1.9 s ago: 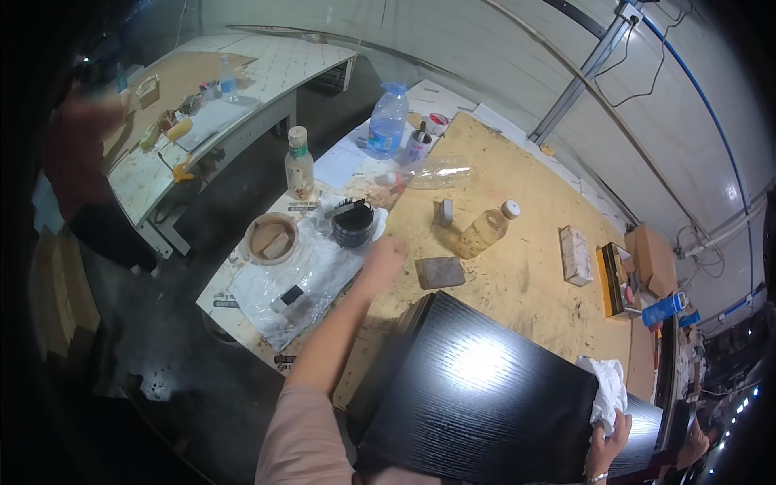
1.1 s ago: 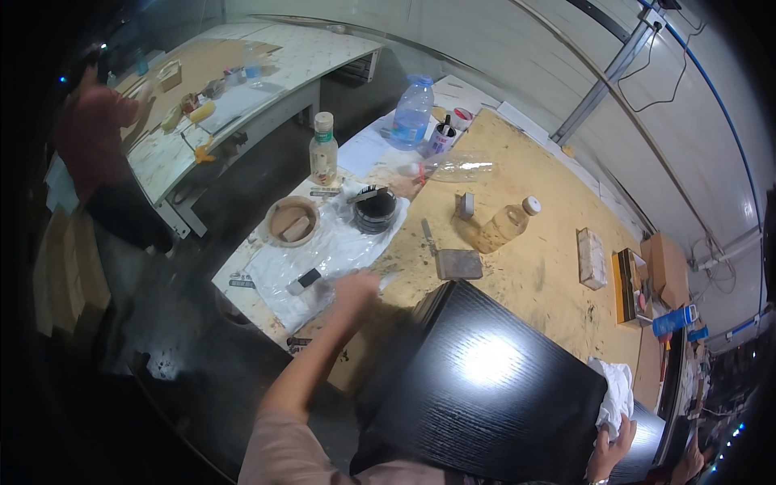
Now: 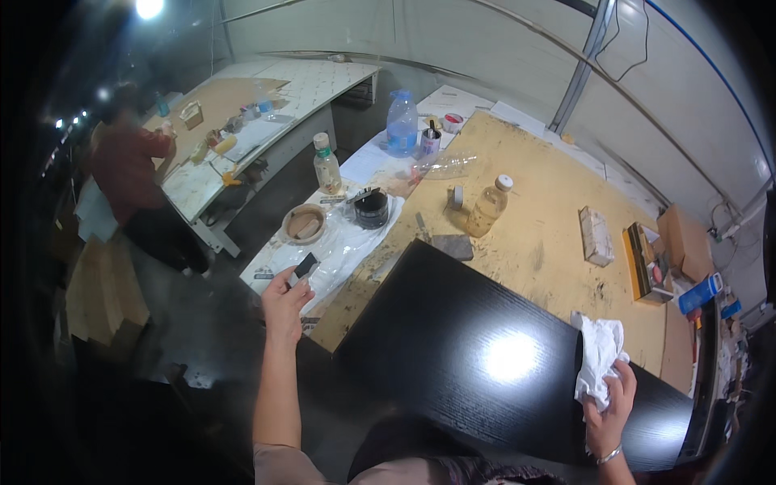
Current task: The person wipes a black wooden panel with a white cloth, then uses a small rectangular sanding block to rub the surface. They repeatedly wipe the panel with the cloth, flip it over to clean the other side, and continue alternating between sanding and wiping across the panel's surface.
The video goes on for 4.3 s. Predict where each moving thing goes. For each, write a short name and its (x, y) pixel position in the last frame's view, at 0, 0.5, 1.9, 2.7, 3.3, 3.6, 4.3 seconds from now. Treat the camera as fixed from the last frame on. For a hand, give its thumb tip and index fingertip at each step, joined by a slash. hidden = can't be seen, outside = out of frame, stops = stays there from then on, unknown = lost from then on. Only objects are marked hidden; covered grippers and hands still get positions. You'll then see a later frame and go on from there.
white cloth: (599, 358) (555, 346) (495, 334) (492, 332) (418, 318) (418, 318) (414, 257)
small black and grey sanding block: (303, 268) (342, 266) (396, 235) (342, 303) (447, 386) (527, 399) (513, 386)
left hand: (303, 280)/(298, 267) (332, 278)/(341, 252) (395, 257)/(402, 237) (333, 327)/(345, 305) (417, 374)/(444, 375) (426, 392)/(439, 342) (399, 273)/(423, 252)
right hand: (587, 399)/(606, 382) (539, 384)/(544, 367) (478, 377)/(487, 364) (476, 375)/(485, 358) (460, 405)/(451, 366) (517, 411)/(508, 374) (501, 393)/(509, 381)

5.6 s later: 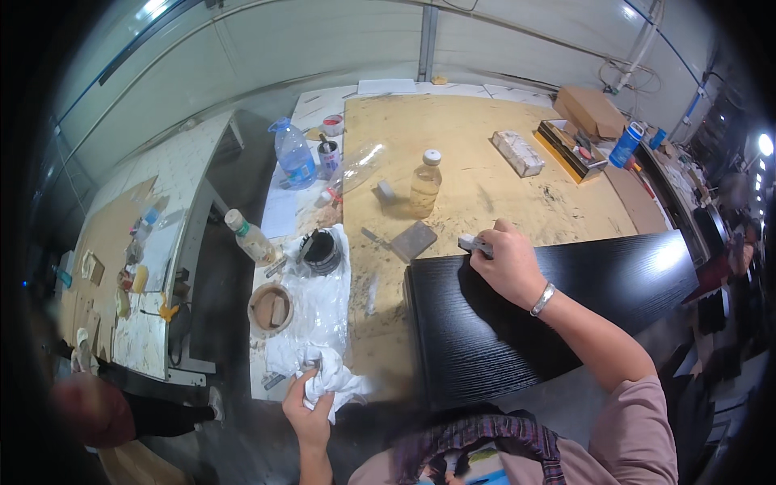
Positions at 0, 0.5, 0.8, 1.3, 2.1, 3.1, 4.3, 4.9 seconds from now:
white cloth: (332, 381) (335, 366) (314, 352) (389, 294) (552, 257) (643, 240) stops
small black and grey sanding block: (475, 245) (462, 241) (564, 240) (632, 229) (643, 236) (678, 229) (690, 278) (699, 300)
left hand: (331, 394)/(317, 372) (331, 376)/(320, 355) (311, 365)/(295, 339) (391, 348)/(397, 289) (568, 292)/(565, 260) (646, 253)/(649, 236) (642, 253)/(645, 234) (646, 247)/(649, 233)
right hand: (466, 254)/(472, 252) (468, 257)/(481, 260) (558, 246)/(566, 254) (628, 231)/(632, 238) (646, 242)/(646, 242) (679, 232)/(676, 227) (691, 283)/(688, 275) (696, 302)/(700, 295)

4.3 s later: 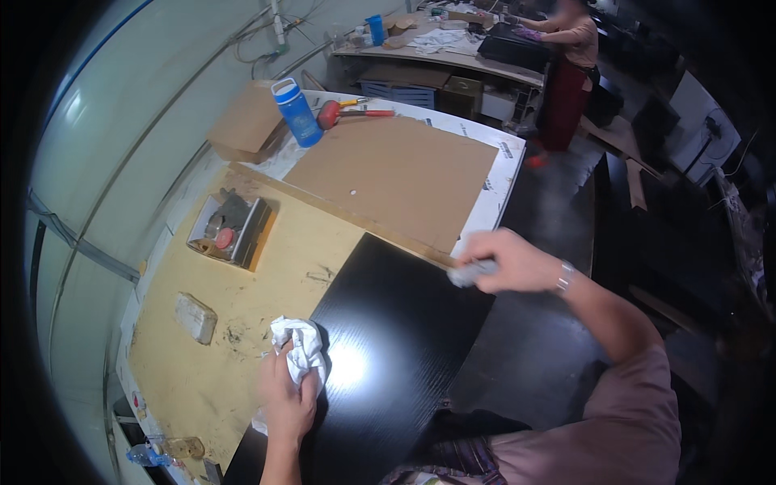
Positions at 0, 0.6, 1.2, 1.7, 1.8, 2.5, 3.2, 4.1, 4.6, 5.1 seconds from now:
white cloth: (297, 349) (294, 348) (292, 345) (293, 345) (294, 344) (214, 428) hidden hidden outside outside
small black and grey sanding block: (472, 272) (528, 298) (533, 279) (468, 391) (462, 403) outside outside outside outside outside
left hand: (309, 374)/(292, 343) (303, 368)/(291, 339) (298, 367)/(288, 337) (299, 367)/(290, 340) (300, 366)/(289, 339) (218, 452)/(195, 430) unknown
right hand: (478, 282)/(462, 269) (518, 308)/(518, 288) (521, 283)/(520, 267) (472, 378)/(467, 365) (471, 385)/(465, 372) (408, 482)/(394, 479) outside outside outside outside

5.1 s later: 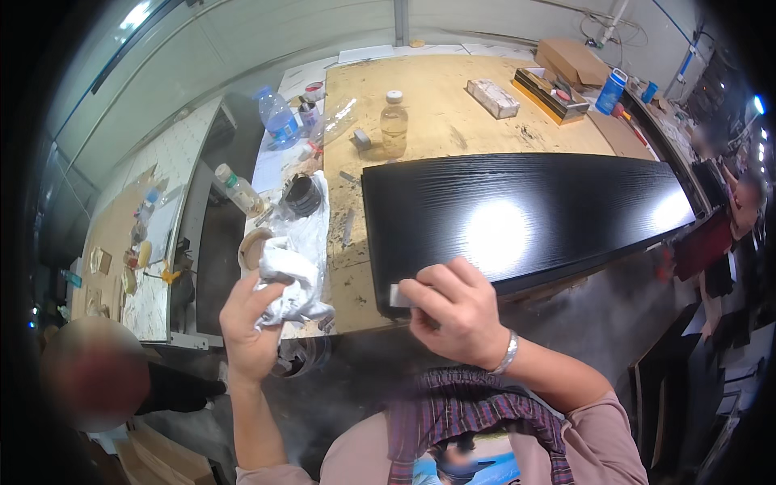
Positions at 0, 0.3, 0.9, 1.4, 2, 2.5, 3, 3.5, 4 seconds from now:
white cloth: (291, 284) (286, 304) (372, 211) (364, 236) (396, 264) (351, 247) (392, 181) (334, 255) (396, 227)
small black and grey sanding block: (403, 296) (403, 317) (452, 253) (289, 264) (297, 276) stops
left hand: (280, 314)/(281, 288) (284, 328)/(282, 302) (442, 289)/(435, 249) (311, 277)/(301, 265) (392, 261)/(381, 211) (356, 265)/(364, 240) (382, 198)/(401, 179) (362, 309)/(383, 296) (407, 227)/(404, 201)
right hand: (427, 303)/(408, 287) (424, 319)/(407, 299) (470, 263)/(463, 232) (406, 251)/(398, 222) (441, 229)/(442, 189) (489, 213)/(498, 180) (486, 212)/(497, 178) (486, 211)/(495, 178) (484, 203)/(486, 169)

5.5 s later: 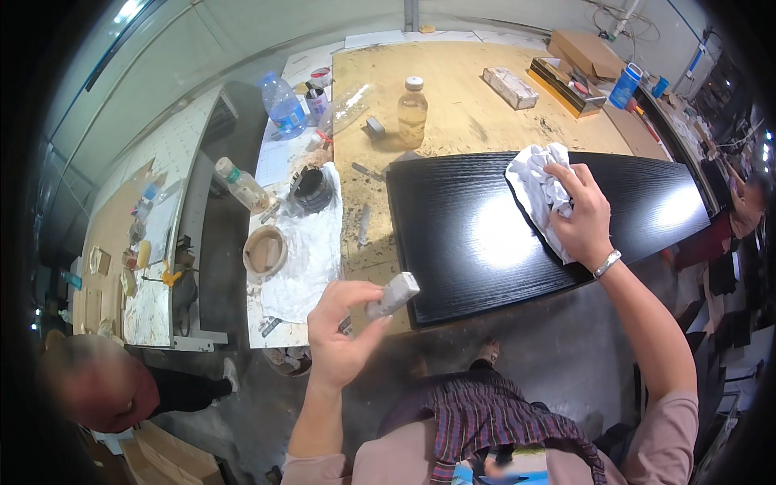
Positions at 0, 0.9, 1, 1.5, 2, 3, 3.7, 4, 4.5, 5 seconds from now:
white cloth: (541, 189) (541, 191) (541, 192) (536, 189) (543, 191) (401, 290) (386, 281) (384, 281) (425, 261) (371, 300)
small black and grey sanding block: (393, 295) (398, 331) (394, 342) (365, 156) (313, 275) stops
left hand: (384, 316)/(375, 296) (393, 351)/(382, 331) (390, 357)/(380, 337) (362, 178)/(358, 159) (309, 273)/(299, 268) (427, 333)/(416, 299) (412, 322)/(397, 298) (412, 319)/(395, 297) (446, 299)/(469, 265) (352, 305)/(363, 267)
right hand: (561, 209)/(551, 170) (557, 206)/(548, 171) (558, 207)/(549, 172) (556, 207)/(546, 170) (559, 205)/(551, 169) (507, 221)/(515, 178) (506, 219)/(514, 180) unknown

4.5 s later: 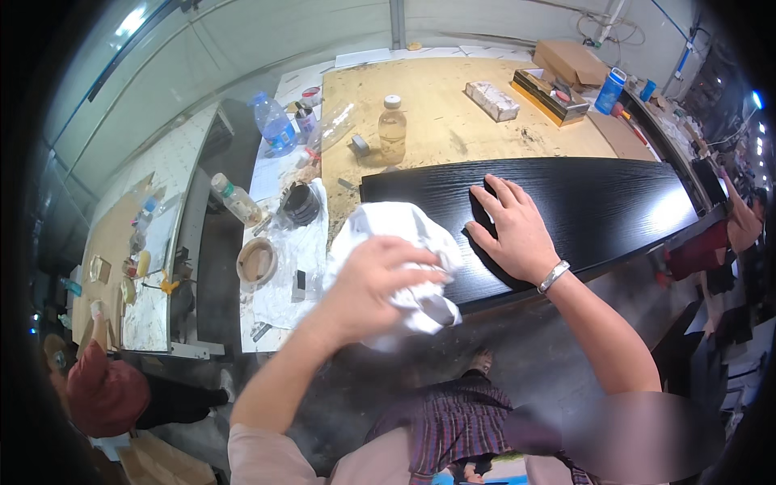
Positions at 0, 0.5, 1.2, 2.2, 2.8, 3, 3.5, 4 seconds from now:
white cloth: (394, 261) (341, 292) (426, 298) (354, 279) (357, 261) (355, 259) (358, 246) (342, 257)
white-capped bottle of yellow liquid: (392, 131) (392, 131) (392, 131) (400, 137) (363, 173) (370, 171) (379, 153) (390, 132)
left hand: (415, 297)/(434, 264) (323, 295)/(334, 263) (312, 326)/(269, 296) (328, 254)/(326, 243) (331, 222)/(334, 218) (328, 221)/(333, 216) (337, 215)/(344, 209) (319, 236)/(324, 226)
right hand: (473, 224)/(480, 188) (465, 231)/(469, 188) (410, 236)/(391, 234) (386, 125)/(396, 125) (347, 205)/(349, 197) (352, 207)/(352, 202) (360, 194)/(361, 190) (376, 121)/(384, 119)

